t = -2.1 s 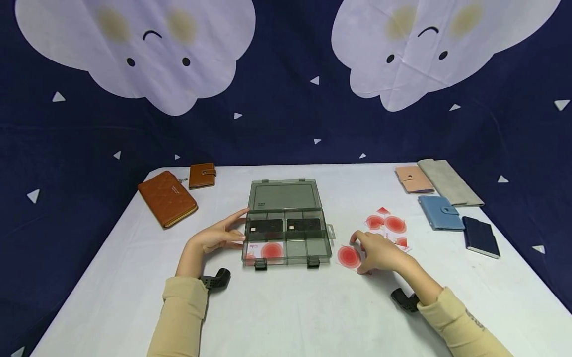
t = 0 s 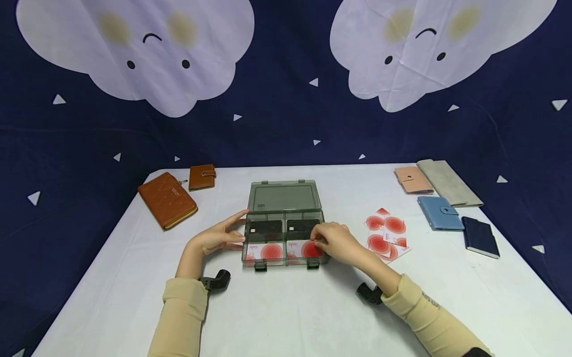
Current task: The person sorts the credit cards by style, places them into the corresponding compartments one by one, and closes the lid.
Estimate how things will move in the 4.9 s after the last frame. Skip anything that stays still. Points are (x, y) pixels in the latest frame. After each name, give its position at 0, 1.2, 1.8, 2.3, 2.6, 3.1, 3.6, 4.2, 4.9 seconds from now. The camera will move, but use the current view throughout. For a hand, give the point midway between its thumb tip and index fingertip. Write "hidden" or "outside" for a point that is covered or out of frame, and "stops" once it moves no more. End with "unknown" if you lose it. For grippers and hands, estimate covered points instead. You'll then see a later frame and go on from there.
red and white credit card: (392, 229) (388, 227) (368, 217) (351, 202) (312, 212) (274, 239) (267, 251) stops
right hand: (314, 244) (389, 229) (372, 211) (355, 190) (323, 205) (285, 229) (278, 245) (278, 247) (336, 204)

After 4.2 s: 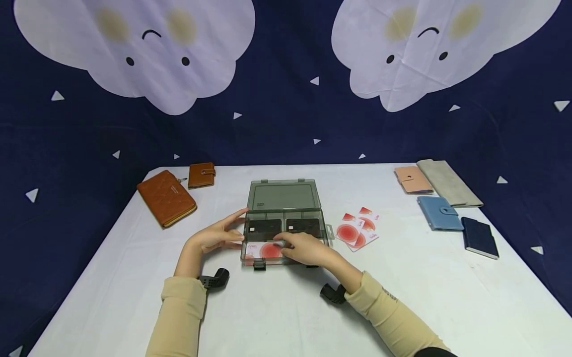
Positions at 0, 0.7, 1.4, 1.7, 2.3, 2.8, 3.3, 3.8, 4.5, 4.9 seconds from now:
red and white credit card: (349, 229) (349, 229) (350, 229) (350, 227) (338, 208) (307, 239) (306, 248) stops
red and white credit card: (363, 238) (363, 238) (363, 238) (363, 238) (363, 238) (363, 238) (363, 238) (363, 238) (357, 234) (350, 222)
right hand: (277, 246) (336, 203) (356, 230) (357, 227) (347, 206) (312, 231) (310, 241) (339, 220) (365, 236) (356, 216)

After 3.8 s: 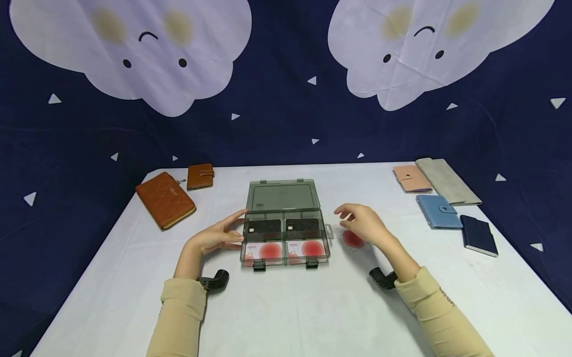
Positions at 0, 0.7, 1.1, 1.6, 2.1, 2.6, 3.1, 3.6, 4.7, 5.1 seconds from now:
red and white credit card: (357, 238) (356, 233) (349, 221) (314, 215) (276, 243) (267, 249) stops
red and white credit card: (364, 220) (364, 220) (364, 220) (364, 220) (364, 220) (364, 220) (364, 220) hidden (362, 218) (344, 205)
right hand: (338, 220) (364, 235) (355, 216) (318, 207) (285, 235) (281, 242) (285, 237) (339, 214) (369, 215) (353, 205)

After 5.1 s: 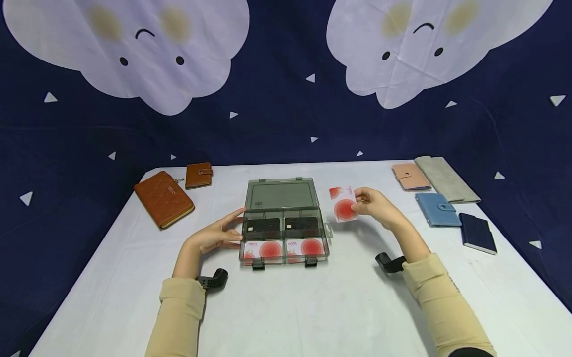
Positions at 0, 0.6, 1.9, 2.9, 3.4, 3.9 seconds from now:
translucent gray card case with hinged lid: (283, 218) (283, 218) (282, 213) (283, 231) stops
red and white credit card: (343, 204) (302, 243) (305, 247) (305, 247) hidden hidden
left hand: (245, 223) (244, 223) (242, 220) (259, 224) (266, 263) (266, 265)
right hand: (352, 204) (306, 234) (315, 184) (315, 221) (308, 266) (307, 269)

